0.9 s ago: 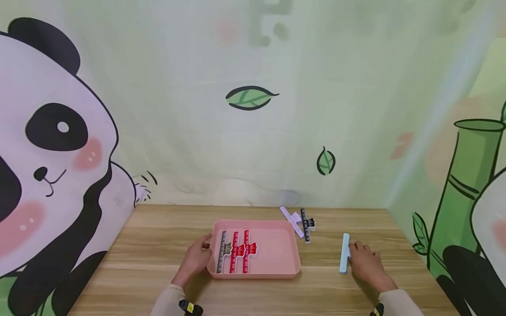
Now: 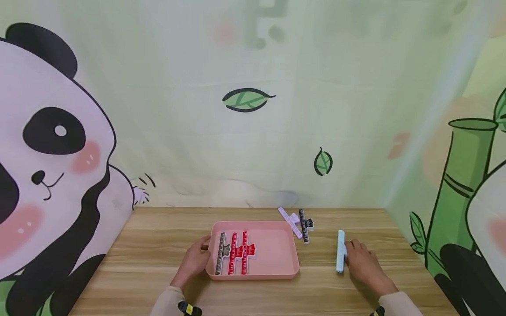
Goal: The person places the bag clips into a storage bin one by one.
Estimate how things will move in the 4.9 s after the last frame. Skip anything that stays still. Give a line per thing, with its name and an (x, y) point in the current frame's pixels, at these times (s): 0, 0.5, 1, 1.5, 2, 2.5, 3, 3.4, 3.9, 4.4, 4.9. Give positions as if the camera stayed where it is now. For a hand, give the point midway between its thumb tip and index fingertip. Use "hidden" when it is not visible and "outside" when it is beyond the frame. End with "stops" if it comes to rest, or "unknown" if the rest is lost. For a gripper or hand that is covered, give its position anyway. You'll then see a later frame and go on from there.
light blue bag clip: (341, 251) (332, 245) (319, 241) (307, 239) (295, 237) (280, 239) (268, 245) (263, 249) (259, 252) stops
right hand: (336, 242) (328, 238) (315, 233) (304, 230) (293, 228) (279, 230) (267, 235) (262, 240) stops

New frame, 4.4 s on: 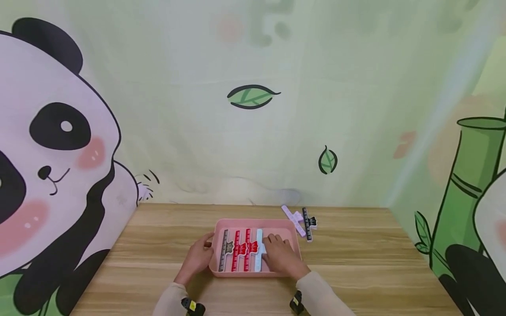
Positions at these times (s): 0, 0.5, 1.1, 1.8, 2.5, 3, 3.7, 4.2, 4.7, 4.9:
right hand: (259, 240) (262, 239) (268, 230) (288, 214) (303, 208) (305, 211) (303, 217) stops

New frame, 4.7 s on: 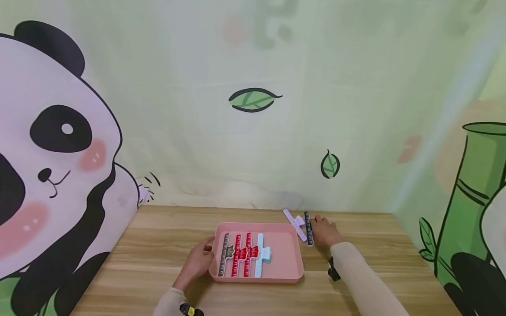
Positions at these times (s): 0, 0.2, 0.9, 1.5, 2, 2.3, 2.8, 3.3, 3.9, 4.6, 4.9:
black bag clip: (309, 228) (309, 229) (314, 230) (318, 227) (316, 226) (311, 229) (303, 232) (287, 239) (276, 251) (270, 255) (270, 254)
right hand: (305, 221) (305, 221) (311, 223) (314, 219) (311, 219) (308, 221) (300, 224) (284, 230) (275, 241) (270, 246) (269, 245)

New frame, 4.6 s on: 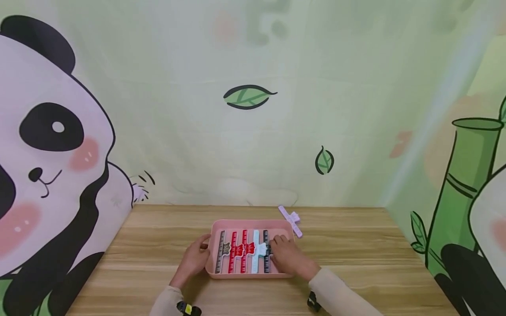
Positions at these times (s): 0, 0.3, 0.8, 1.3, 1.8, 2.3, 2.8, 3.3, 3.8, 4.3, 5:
lavender bag clip: (291, 220) (291, 220) (291, 220) (291, 220) (291, 220) (291, 220) (291, 220) (291, 220) (291, 222) (294, 225) (300, 226)
right hand: (266, 242) (265, 242) (266, 240) (269, 233) (278, 220) (288, 211) (291, 211) (289, 211) (288, 213) (289, 216) (297, 218)

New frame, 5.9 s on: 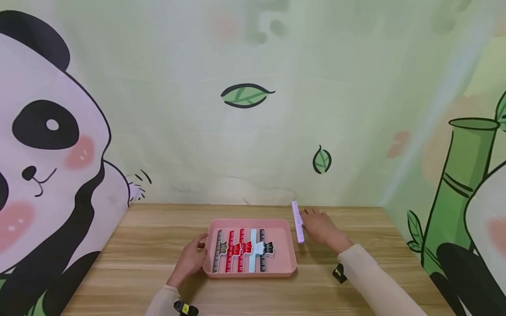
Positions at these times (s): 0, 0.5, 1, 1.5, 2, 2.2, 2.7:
lavender bag clip: (298, 221) (293, 226) (284, 237) (280, 245) (278, 248) stops
right hand: (294, 213) (289, 218) (281, 228) (277, 234) (275, 238) (274, 241) (273, 242)

